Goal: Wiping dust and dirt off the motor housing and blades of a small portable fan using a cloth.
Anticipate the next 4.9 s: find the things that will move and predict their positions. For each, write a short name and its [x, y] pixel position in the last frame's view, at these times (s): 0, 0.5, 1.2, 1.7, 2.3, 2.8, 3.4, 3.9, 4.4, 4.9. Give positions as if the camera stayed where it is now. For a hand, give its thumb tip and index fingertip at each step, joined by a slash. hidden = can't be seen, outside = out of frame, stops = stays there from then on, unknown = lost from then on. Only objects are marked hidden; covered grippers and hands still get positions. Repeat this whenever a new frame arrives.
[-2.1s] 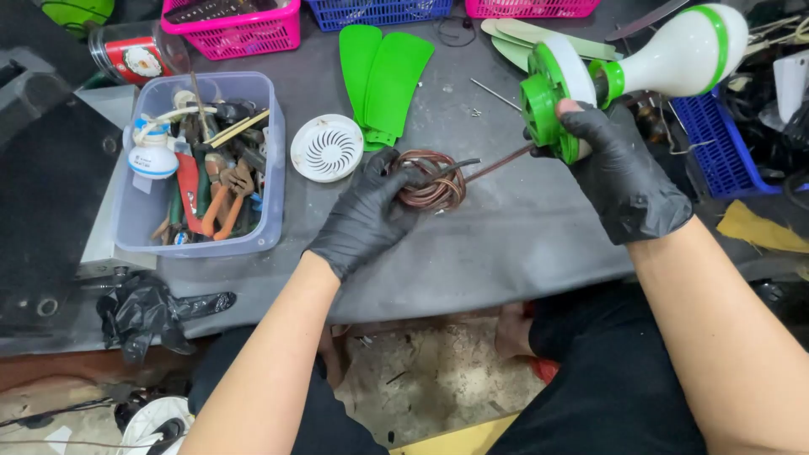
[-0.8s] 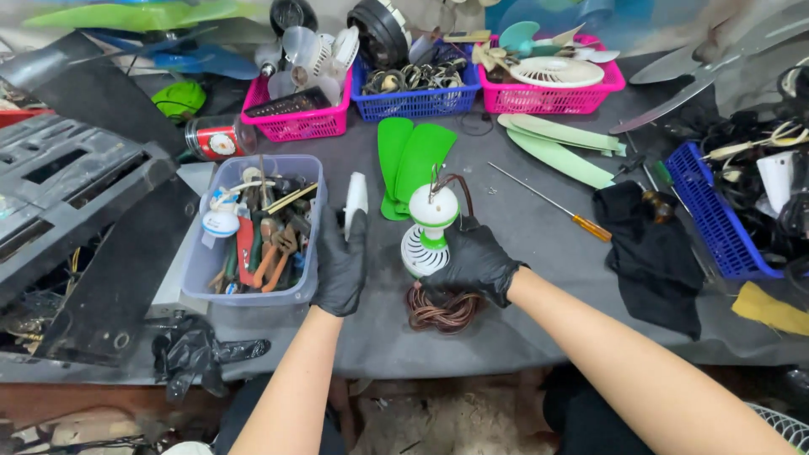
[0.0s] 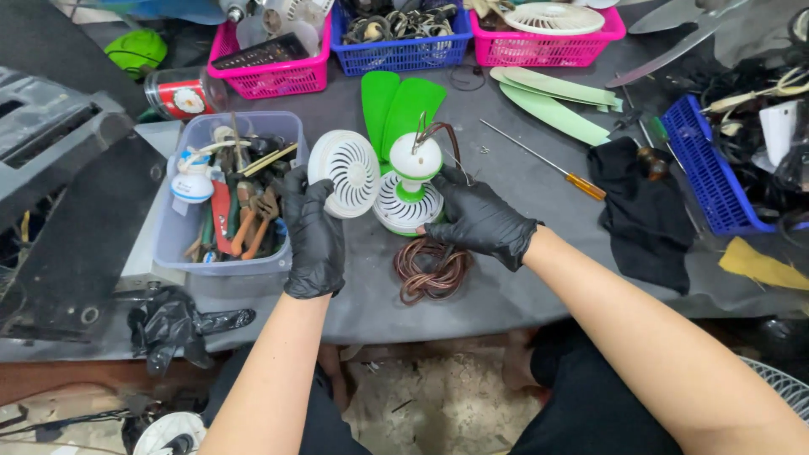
white round vented fan cover: [345, 173] [378, 222] [416, 220] [394, 229] [402, 224] [403, 234] [397, 232] [393, 225] stops
green and white fan motor housing: [411, 187] [428, 170] stops
black cloth: [642, 217] [638, 222] [672, 191] [573, 217] [453, 292] [468, 290] [445, 283] [453, 292] [460, 292] [437, 308]
left hand: [327, 183]/[316, 168] [332, 214]/[331, 195] [388, 216]/[392, 195] [349, 209]/[417, 201] [392, 194]/[427, 192] [366, 186]/[407, 181] [357, 199]/[413, 189] [353, 201]/[396, 187] [374, 218]/[380, 154] [342, 210]/[373, 166]
right hand: [417, 235]/[418, 175] [605, 173]/[613, 157] [772, 101]/[769, 100] [567, 141]/[567, 135] [416, 251]/[408, 203] [415, 238]/[420, 226] [432, 253]/[377, 229] [414, 264]/[394, 246] [426, 255]/[419, 236] [416, 295]/[390, 270]

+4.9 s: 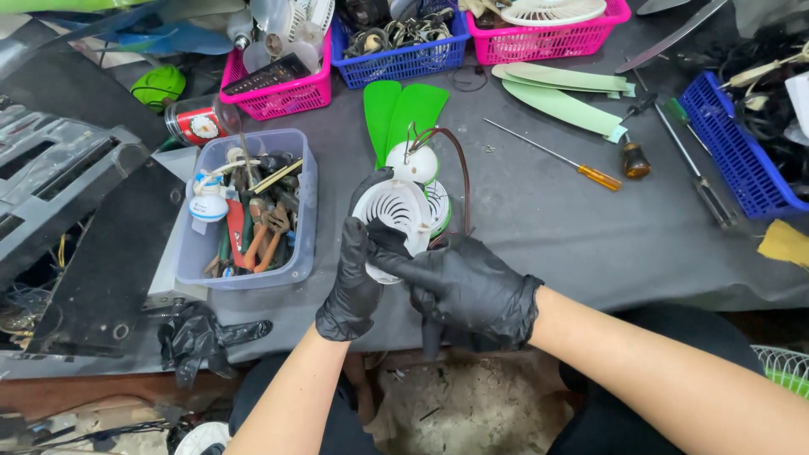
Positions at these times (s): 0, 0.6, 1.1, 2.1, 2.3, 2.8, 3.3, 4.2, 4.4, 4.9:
white round vented fan cover: [392, 225] [397, 226] [375, 222] [391, 227] [386, 226] [378, 231] [378, 234] [396, 257] [404, 252] [408, 231]
black cloth: [436, 310] [450, 313] [462, 319] [462, 281] [460, 282] [458, 287] [454, 286] [460, 284] [461, 288] [463, 280]
left hand: [339, 218]/[370, 174] [357, 211]/[366, 174] [342, 204]/[362, 171] [363, 201]/[387, 171] [357, 205]/[379, 177] [344, 199]/[378, 178] [348, 208]/[374, 180] [384, 217]/[401, 193] [402, 229]/[412, 196] [430, 222]/[427, 180]
right hand: [417, 298]/[389, 274] [426, 283]/[389, 241] [437, 278]/[384, 245] [413, 226]/[417, 198] [420, 231]/[406, 205] [424, 243]/[391, 198] [425, 244]/[392, 197] [430, 233]/[394, 209] [430, 230]/[407, 206] [421, 237]/[405, 199]

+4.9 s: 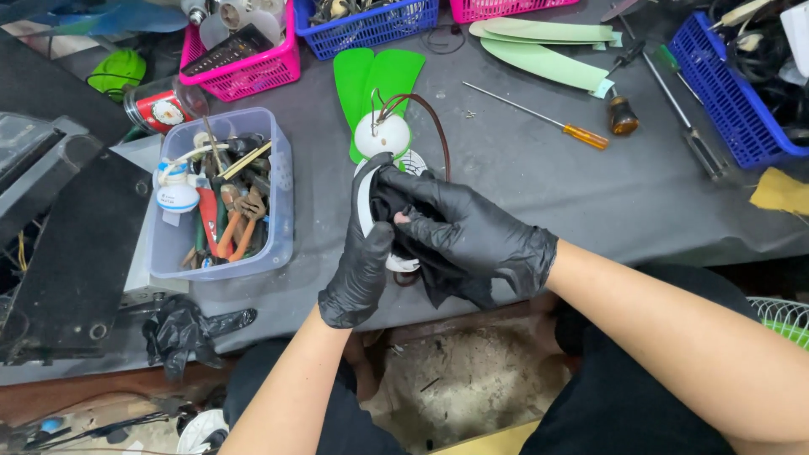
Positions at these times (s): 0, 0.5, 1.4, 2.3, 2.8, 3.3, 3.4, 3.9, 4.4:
white round vented fan cover: [378, 212] [392, 223] [373, 212] [391, 223] [392, 225] [400, 230] [396, 223] [397, 212] [371, 213]
black cloth: [440, 259] [418, 254] [461, 234] [475, 210] [472, 216] [397, 227] [391, 221] [404, 225] [429, 225]
left hand: [400, 201]/[395, 155] [394, 202]/[391, 164] [350, 218]/[353, 193] [338, 229]/[342, 204] [346, 229]/[351, 206] [355, 226]/[361, 203] [357, 226]/[364, 204] [365, 196]/[378, 164] [342, 198]/[363, 165]
right hand: [392, 218]/[373, 178] [397, 238]/[378, 187] [461, 175]/[439, 172] [470, 154]/[464, 150] [459, 164]/[457, 166] [401, 231]/[385, 212] [398, 236]/[376, 195] [393, 226]/[386, 209] [421, 186]/[414, 167]

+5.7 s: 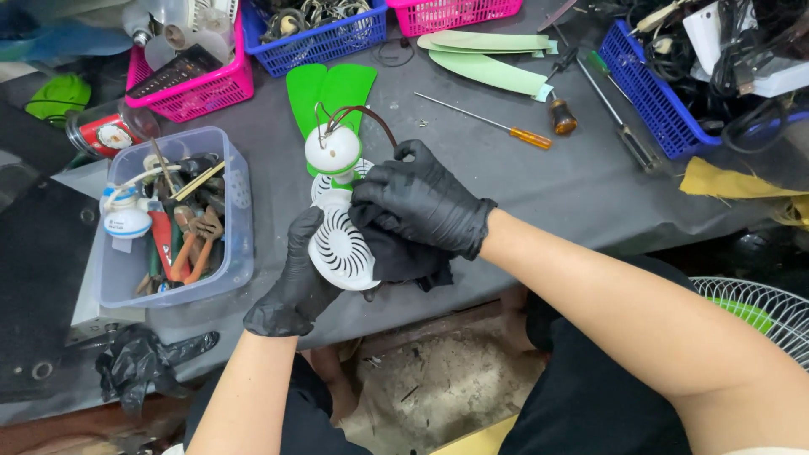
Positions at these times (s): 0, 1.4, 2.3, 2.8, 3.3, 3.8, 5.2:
white round vented fan cover: [343, 243] [357, 240] [365, 231] [365, 237] [372, 236] [379, 221] [303, 206]
black cloth: [404, 255] [414, 248] [410, 239] [409, 250] [421, 256] [424, 255] [356, 238]
left hand: [316, 201]/[357, 187] [326, 197]/[363, 189] [346, 229]/[357, 203] [334, 236]/[336, 214] [375, 221]/[351, 176] [420, 247]/[353, 167] [275, 219]/[293, 183]
right hand: [368, 217]/[359, 202] [361, 208]/[361, 202] [367, 186]/[367, 168] [368, 193]/[380, 193] [366, 193]/[360, 174] [366, 176]/[365, 167] [333, 203]/[327, 192]

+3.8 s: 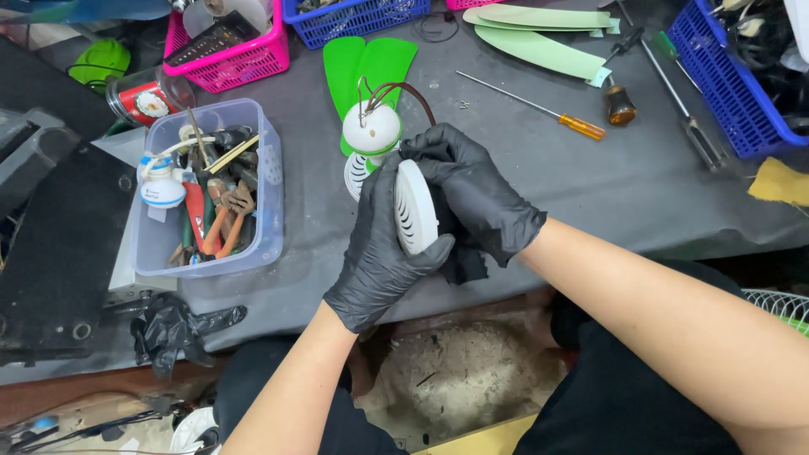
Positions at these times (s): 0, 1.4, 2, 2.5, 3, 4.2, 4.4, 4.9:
white round vented fan cover: [415, 209] [336, 188] [346, 173] [361, 198] [370, 197] [404, 216] [373, 222] [388, 225]
black cloth: [459, 246] [390, 226] [370, 232] [469, 186] [390, 215] [464, 184] [438, 218] [419, 215]
left hand: [456, 239]/[390, 149] [307, 200]/[326, 163] [325, 206]/[379, 191] [403, 236]/[320, 148] [416, 229]/[321, 143] [437, 270]/[346, 153] [354, 232]/[356, 177] [362, 196]/[393, 157]
right hand: [403, 159]/[402, 149] [369, 187]/[363, 175] [382, 241]/[354, 197] [491, 105]/[478, 84] [412, 245]/[379, 223] [439, 123]/[416, 150] [408, 232]/[396, 190] [417, 192]/[420, 176]

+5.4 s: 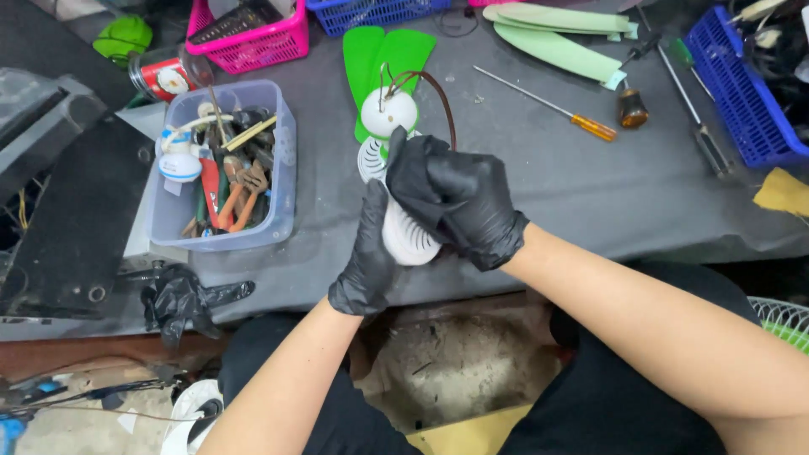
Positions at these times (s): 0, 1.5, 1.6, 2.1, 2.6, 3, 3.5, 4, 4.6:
white round vented fan cover: [408, 225] [407, 193] [406, 191] [398, 226] [418, 233] [418, 231] [417, 214] [416, 196] [427, 269]
black cloth: [417, 187] [404, 239] [404, 241] [437, 217] [436, 198] [433, 193] [416, 215] [401, 255] [461, 218]
left hand: [378, 183]/[420, 158] [377, 172]/[409, 142] [377, 170]/[413, 144] [375, 157]/[427, 153] [395, 162]/[445, 170] [391, 168]/[429, 162] [380, 166]/[424, 158] [390, 164]/[444, 168] [437, 222]/[455, 201]
right hand: [398, 201]/[419, 201] [395, 217]/[413, 215] [401, 207]/[416, 207] [417, 225]/[441, 193] [415, 201]/[432, 181] [417, 181]/[426, 182] [404, 202]/[421, 201] [399, 253]/[415, 218] [452, 160]/[465, 163]

